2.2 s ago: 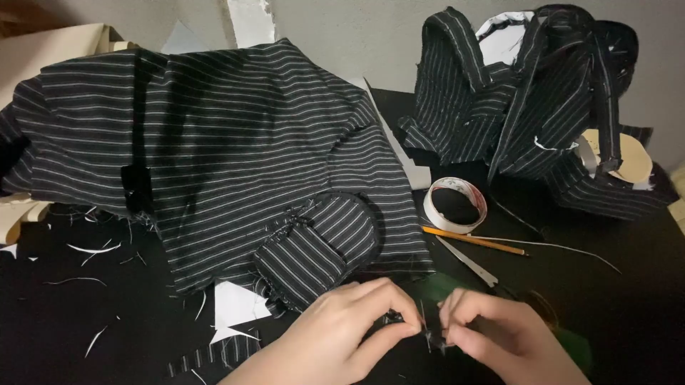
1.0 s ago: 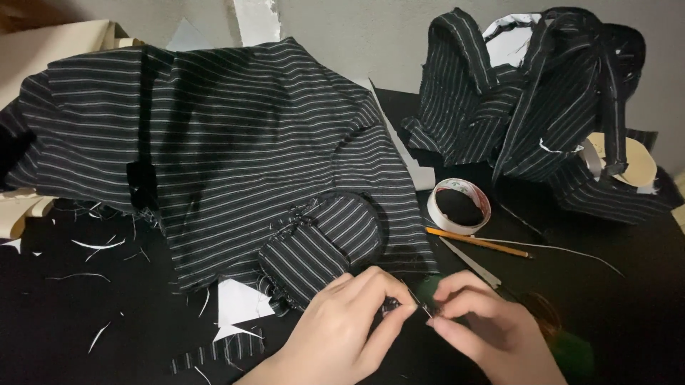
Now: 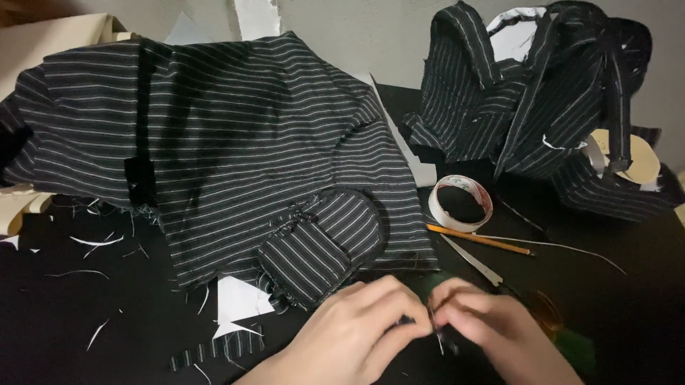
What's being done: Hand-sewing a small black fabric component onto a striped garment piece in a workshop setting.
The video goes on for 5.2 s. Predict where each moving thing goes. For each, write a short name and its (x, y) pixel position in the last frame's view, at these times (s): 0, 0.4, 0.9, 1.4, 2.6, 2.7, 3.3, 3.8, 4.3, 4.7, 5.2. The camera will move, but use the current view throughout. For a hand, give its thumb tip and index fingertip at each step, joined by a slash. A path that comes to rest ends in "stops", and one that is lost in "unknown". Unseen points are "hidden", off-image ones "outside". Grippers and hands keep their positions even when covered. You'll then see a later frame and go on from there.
small black pinstriped fabric strip: (426, 332) (427, 336) (425, 333) (427, 332) (427, 337) (427, 337) (427, 336) (427, 337) (417, 321) (416, 313) (417, 311)
sewing needle with thread: (437, 329) (443, 305) hidden hidden hidden hidden hidden hidden hidden hidden hidden
left hand: (427, 327)/(427, 325) (423, 331)/(420, 331) (430, 333)/(427, 331) (427, 330)/(429, 335) (428, 338)/(430, 340) (428, 338)/(430, 343) (429, 338)/(431, 340) (429, 338)/(430, 340) (421, 322)/(423, 323) (416, 314)/(420, 310) (424, 328)/(420, 312)
right hand: (446, 309)/(441, 336) (458, 296)/(455, 309) (509, 245)/(496, 252) (519, 241)/(512, 245) (587, 241)/(589, 244) (597, 241)/(599, 245) (618, 245)/(623, 248) (634, 246)/(641, 248) (579, 241)/(578, 231) (441, 336)/(436, 333) (445, 320)/(440, 321)

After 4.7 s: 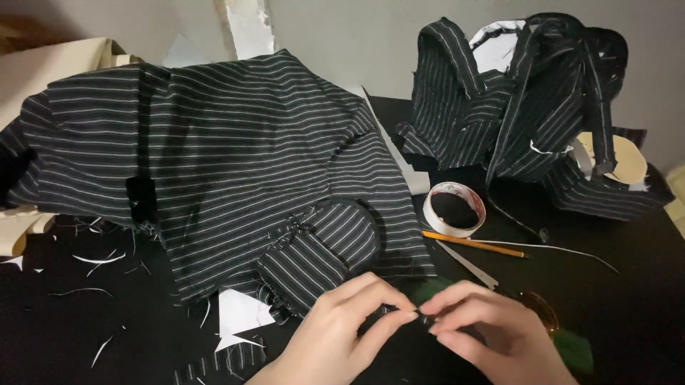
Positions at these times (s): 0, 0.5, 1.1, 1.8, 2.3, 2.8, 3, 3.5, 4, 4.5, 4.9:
sewing needle with thread: hidden hidden hidden hidden hidden (424, 318) (426, 312) (429, 312) (429, 309) (436, 317) (438, 325)
left hand: (411, 315)/(414, 312) (419, 329)/(414, 313) (420, 325)/(412, 321) (420, 317)/(422, 315) (408, 310)/(414, 309) (413, 313)/(419, 307) (412, 311)/(416, 313) (415, 314)/(419, 312) (421, 315)/(423, 311) (423, 312)/(425, 307) (421, 318)/(423, 316)
right hand: (438, 337)/(433, 334) (441, 321)/(436, 322) (444, 326)/(439, 330) (438, 329)/(436, 329) (507, 272)/(501, 285) (438, 326)/(449, 340) (439, 322)/(439, 332) (438, 322)/(437, 330) (438, 308)/(442, 327) (428, 338)/(430, 315) (430, 352)/(430, 328)

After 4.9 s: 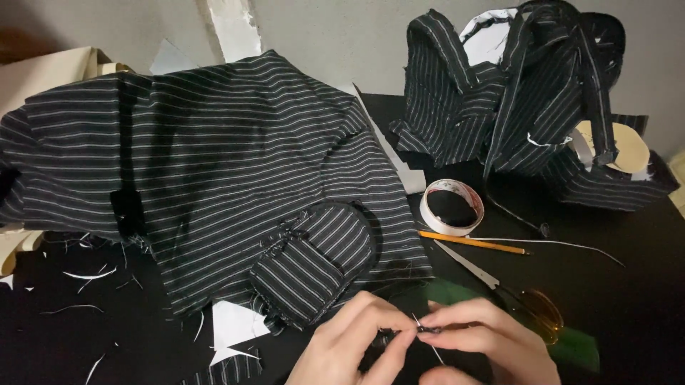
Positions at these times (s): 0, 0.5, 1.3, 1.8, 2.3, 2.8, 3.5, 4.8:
small black pinstriped fabric strip: (411, 332) (420, 348) (434, 376) (435, 357) (373, 299) (349, 267) (391, 322) (397, 313)
sewing needle with thread: (428, 339) (432, 352) (437, 373) (424, 336) (407, 320) hidden hidden hidden
left hand: (410, 332)/(412, 330) (423, 348)/(426, 345) (417, 364)/(432, 370) (415, 342)/(420, 342) (377, 299)/(383, 299) (347, 265)/(354, 271) (407, 348)/(416, 333) (392, 310)/(401, 314)
right hand: (421, 366)/(420, 341) (464, 327)/(425, 339) (445, 371)/(450, 376) (486, 359)/(476, 362) (439, 369)/(445, 380) (476, 334)/(456, 326) (419, 323)/(421, 336) (615, 209)/(610, 215)

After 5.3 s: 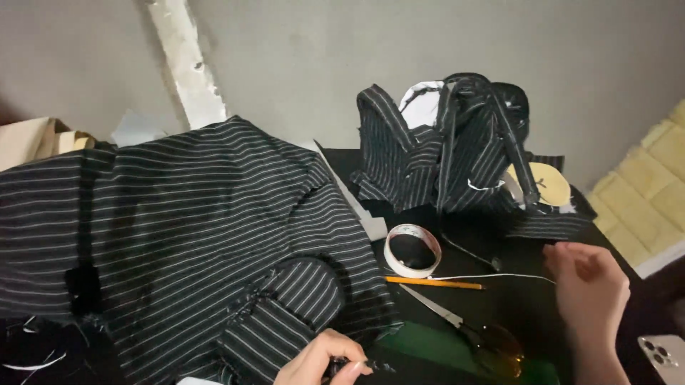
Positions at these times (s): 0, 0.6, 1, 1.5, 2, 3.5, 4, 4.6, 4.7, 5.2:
small black pinstriped fabric strip: (360, 366) (357, 353) (360, 358) (351, 346) (331, 324) (345, 345) (350, 344) (354, 345) (343, 346) (352, 348)
left hand: (364, 355)/(368, 361) (353, 346)/(357, 356) (357, 355)/(362, 360) (358, 350)/(355, 333) (312, 348)/(307, 337) (360, 359)/(352, 342) (360, 355)/(352, 349) (361, 355)/(356, 346) (360, 365)/(346, 344) (361, 359)/(353, 353)
right hand: (556, 249)/(558, 252) (582, 253)/(578, 250) (561, 248)/(563, 248) (368, 352)/(365, 356) (405, 316)/(406, 318) (369, 343)/(365, 352) (364, 344)/(359, 351) (369, 342)/(363, 350) (375, 345)/(371, 354) (374, 343)/(372, 349)

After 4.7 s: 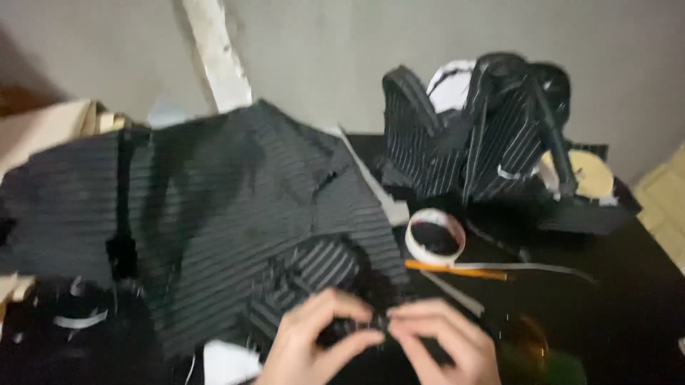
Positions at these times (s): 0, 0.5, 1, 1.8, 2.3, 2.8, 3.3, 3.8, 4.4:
small black pinstriped fabric strip: (364, 324) (373, 326) (372, 331) (373, 345) (383, 348) (366, 349) (366, 348) (366, 326) (367, 328)
left hand: (380, 343)/(366, 322) (381, 337)/(374, 331) (367, 319)/(383, 310) (368, 325)/(388, 320) (377, 352)/(384, 325) (378, 370)/(378, 336) (382, 344)/(372, 345) (374, 326)/(378, 321) (370, 327)/(376, 324)
right hand: (396, 325)/(392, 333) (395, 323)/(393, 329) (400, 330)/(401, 334) (401, 343)/(400, 332) (404, 351)/(403, 342) (416, 373)/(408, 341) (410, 370)/(405, 343) (414, 312)/(417, 314) (395, 338)/(411, 352)

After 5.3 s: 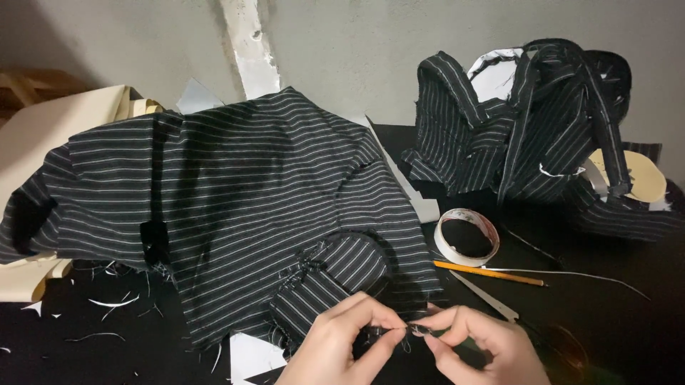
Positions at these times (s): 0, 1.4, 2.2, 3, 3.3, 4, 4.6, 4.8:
small black pinstriped fabric strip: (400, 330) (412, 343) (413, 355) (416, 366) (420, 371) (394, 336) (413, 322) (410, 321)
sewing needle with thread: (421, 330) (428, 319) (442, 333) (445, 334) (444, 337) (437, 337) (450, 317) (462, 315)
left hand: (401, 331)/(405, 328) (418, 350)/(417, 341) (421, 356)/(425, 353) (416, 365)/(417, 365) (419, 372)/(419, 372) (403, 330)/(408, 332) (404, 330)/(407, 330) (398, 322)/(401, 324)
right hand: (428, 342)/(427, 355) (411, 356)/(447, 351) (451, 311)/(430, 318) (451, 313)/(441, 324) (448, 312)/(431, 318) (442, 326)/(433, 335) (467, 306)/(454, 319) (492, 306)/(475, 326)

